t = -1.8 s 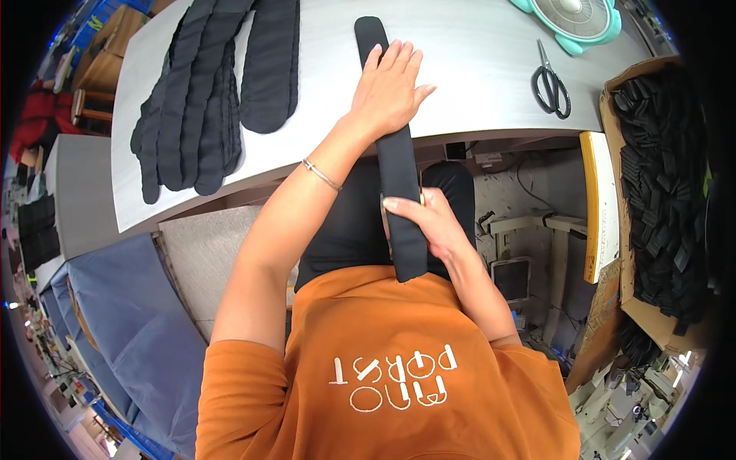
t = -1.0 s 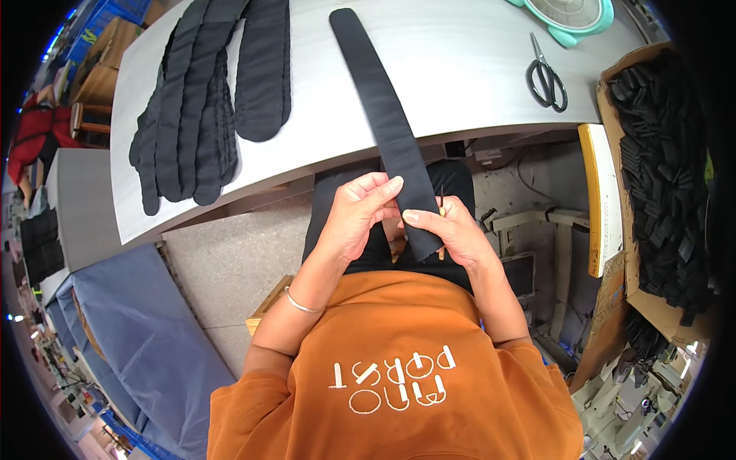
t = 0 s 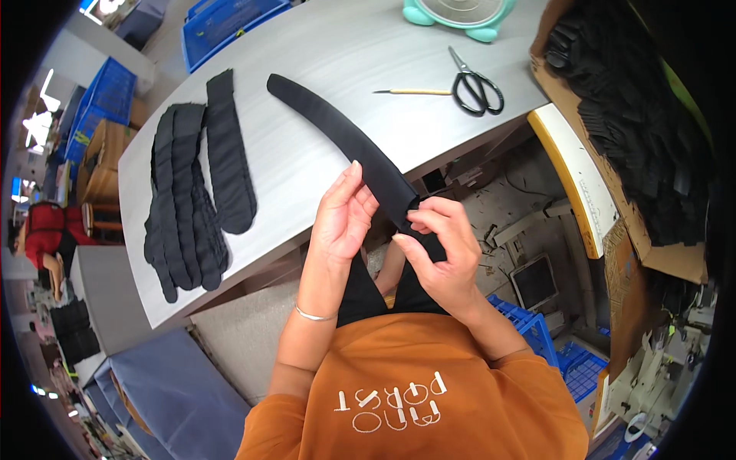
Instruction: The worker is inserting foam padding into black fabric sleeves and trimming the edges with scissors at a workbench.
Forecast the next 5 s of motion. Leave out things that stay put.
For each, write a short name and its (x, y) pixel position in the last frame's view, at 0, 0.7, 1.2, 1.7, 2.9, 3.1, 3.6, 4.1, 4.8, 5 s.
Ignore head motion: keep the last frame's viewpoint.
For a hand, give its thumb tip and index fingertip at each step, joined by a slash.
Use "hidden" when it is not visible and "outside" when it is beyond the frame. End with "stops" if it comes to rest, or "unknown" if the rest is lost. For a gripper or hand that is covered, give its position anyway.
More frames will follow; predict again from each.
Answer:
black padded strap: (354, 140) (353, 155) (333, 145) (353, 160) (349, 177) (350, 179) (352, 178) (334, 174) (355, 168) (357, 152)
left hand: (350, 167)/(367, 163) (387, 189)/(385, 181) (372, 196)/(375, 187) (388, 212)/(392, 202) (386, 220)/(395, 213) (388, 222)/(400, 216) (376, 215)/(397, 213) (369, 211)/(380, 208) (396, 233)/(401, 224) (390, 225)/(351, 192)
right hand: (401, 236)/(414, 215) (423, 224)/(427, 222) (403, 241)/(399, 237) (413, 247)/(402, 249) (410, 258)/(393, 266) (410, 257)/(395, 261) (416, 266)/(399, 268) (424, 265)/(412, 258) (401, 256)/(398, 264) (402, 228)/(397, 237)

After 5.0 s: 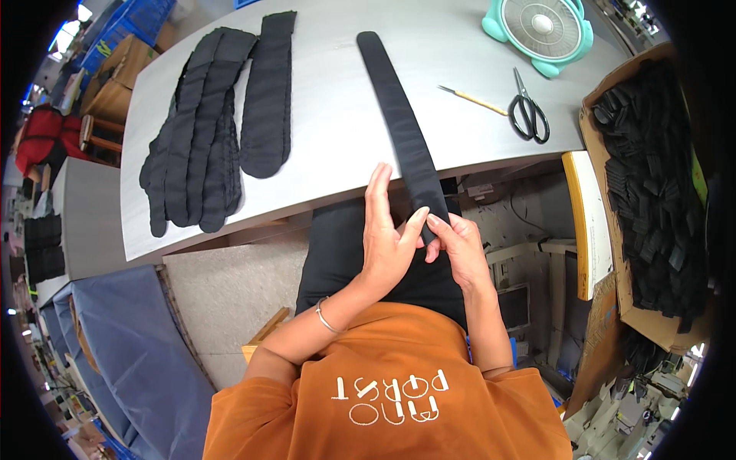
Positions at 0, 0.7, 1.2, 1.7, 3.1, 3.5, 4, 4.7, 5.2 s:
black padded strap: (406, 132) (407, 178) (518, 295) (460, 372) hidden hidden hidden hidden hidden
small stack of black fabric sleeves: (267, 94) (267, 94) (267, 94) (267, 94) (324, 80) (345, 85) (314, 101) stops
gray foam strip: hidden hidden hidden hidden hidden (613, 146) (392, 115) (414, 141) (395, 128)
left hand: (423, 212)/(393, 169) (408, 93)/(395, 66) (382, 79)/(374, 66) (358, 83)/(350, 63) (346, 102)/(338, 92) (368, 148)/(358, 117) (312, 160)/(295, 135) (425, 213)/(423, 204) (381, 219)/(381, 211)
right hand: (429, 218)/(420, 226) (443, 284)/(435, 296) (489, 364)/(481, 368) (418, 392)/(423, 394) (684, 176)/(690, 167) (559, 218)/(564, 212) (427, 219)/(425, 214) (465, 230)/(461, 209) (381, 158)/(377, 143)

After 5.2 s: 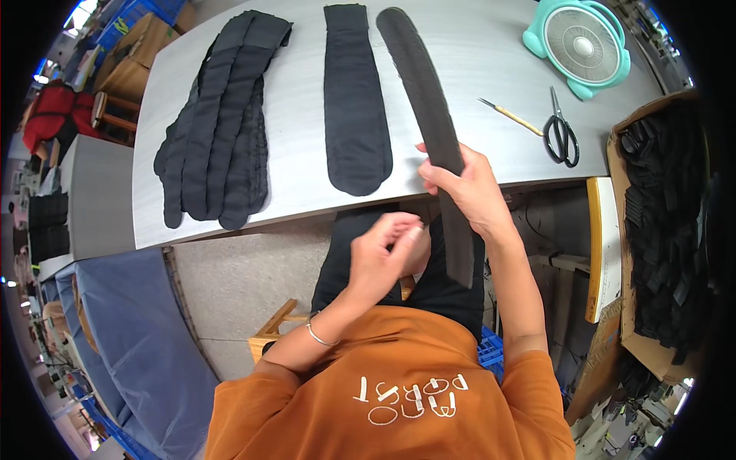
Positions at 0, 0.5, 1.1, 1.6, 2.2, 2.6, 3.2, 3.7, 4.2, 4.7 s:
small stack of black fabric sleeves: (354, 97) (354, 97) (345, 92) (303, 104) stops
gray foam strip: (440, 140) (394, 113) (470, 122) (493, 146) (487, 203) (503, 237) (490, 242) (476, 212) (449, 200) (444, 201)
left hand: (415, 231)/(415, 222) (353, 193)/(346, 173) (379, 115)/(372, 87) (400, 117)/(383, 80) (443, 151)/(437, 116) (395, 160)/(400, 150) (455, 202)/(472, 182) (428, 177)/(430, 166) (426, 193)/(430, 181) (420, 196)/(425, 190)
right hand: (424, 171)/(420, 153) (374, 124)/(381, 108) (454, 138)/(450, 123) (475, 159)/(471, 143) (480, 228)/(505, 191) (494, 236)/(506, 202) (490, 241)/(494, 231) (472, 210)/(479, 191) (437, 200)/(445, 178) (434, 202)/(442, 185)

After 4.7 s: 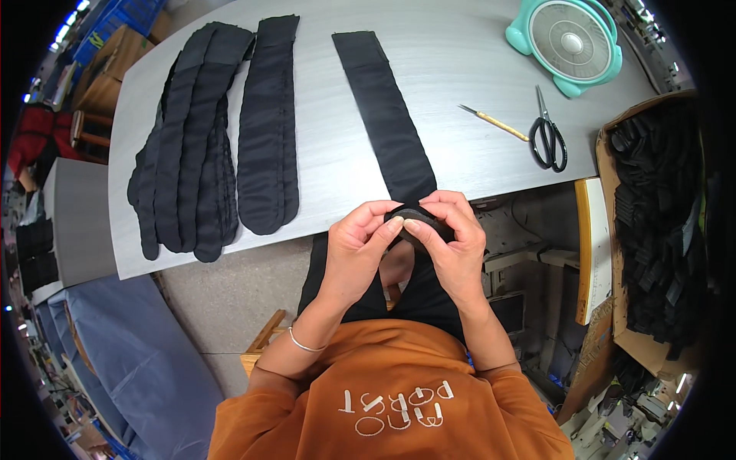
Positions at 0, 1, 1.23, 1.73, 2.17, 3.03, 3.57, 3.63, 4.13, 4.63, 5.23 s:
gray foam strip: (423, 224) (436, 246) (437, 248) (428, 254) (434, 237) (443, 244) (447, 248) (446, 250) (461, 255) (459, 266) hidden
black fabric sleeve: (386, 117) (372, 141) (371, 139) (367, 138) (372, 133) (388, 140) (392, 140) (394, 140) (398, 146) (400, 151) (393, 152)
left hand: (397, 220)/(402, 212) (412, 237)/(416, 238) (414, 239)/(415, 241) (409, 238)/(410, 242) (410, 225)/(409, 226) (443, 236)/(440, 232) (440, 229)/(440, 223) (440, 230)/(438, 225) (436, 243)/(433, 243) (445, 244)/(446, 247) (466, 243)/(473, 243)
right hand: (412, 225)/(420, 207) (424, 245)/(446, 216) (424, 252)/(438, 236) (418, 252)/(426, 249) (421, 231)/(432, 228) (449, 239)/(456, 229) (452, 233)/(456, 224) (452, 234)/(457, 226) (463, 229)/(468, 227) (469, 235)/(473, 235) (459, 251)/(470, 254)

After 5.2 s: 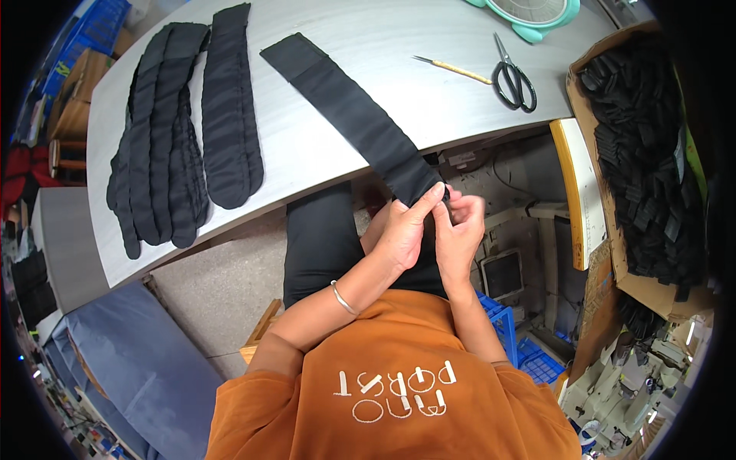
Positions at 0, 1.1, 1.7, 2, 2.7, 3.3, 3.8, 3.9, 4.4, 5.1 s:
black fabric sleeve: (354, 113) (348, 107) (338, 108) (331, 106) (324, 108) (325, 94) (327, 92) (328, 90) (321, 78) (325, 72)
left hand: (440, 188)/(448, 190) (408, 181)/(421, 186) (424, 183)/(428, 188) (413, 175)/(421, 187) (407, 176)/(415, 184) (390, 142)/(404, 150) (377, 129)/(397, 134) (379, 128)/(399, 134) (400, 139)/(411, 149) (406, 134)/(403, 138)
right hand: (436, 201)/(448, 202) (431, 185)/(436, 186) (421, 193)/(429, 178) (413, 180)/(418, 178) (404, 180)/(412, 178) (398, 160)/(402, 141) (400, 165)/(419, 126) (403, 182)/(435, 141) (403, 180)/(398, 150) (396, 170)/(401, 149)

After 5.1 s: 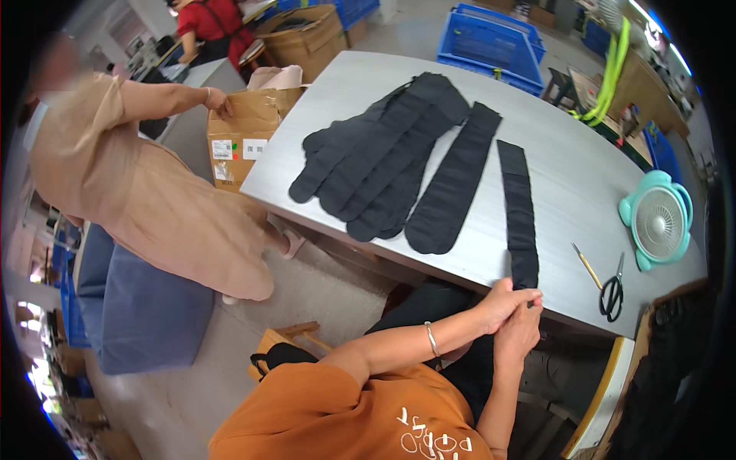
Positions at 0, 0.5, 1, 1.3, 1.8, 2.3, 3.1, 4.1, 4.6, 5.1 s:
gray foam strip: hidden (521, 311) (524, 307) (517, 304) (518, 301) (518, 296) (522, 303) (517, 309) (519, 304) (520, 294)
black fabric sleeve: (520, 213) (520, 215) (523, 218) (526, 223) (529, 219) (528, 219) (528, 227) (524, 232) stops
left hand: (538, 290)/(532, 290) (535, 280)/(537, 287) (537, 285)/(535, 292) (534, 276)/(532, 285) (535, 282)/(534, 289) (533, 268)/(532, 279) (538, 280)/(536, 290) (532, 267)/(534, 277) (535, 271)/(535, 280) (533, 275)/(533, 283)
right hand: (512, 308)/(524, 296) (510, 336)/(526, 303) (506, 322)/(522, 298) (504, 320)/(514, 303) (504, 312)/(518, 290) (504, 307)/(513, 297) (508, 315)/(516, 304) (506, 326)/(519, 294) (505, 319)/(521, 289) (504, 303)/(516, 288)

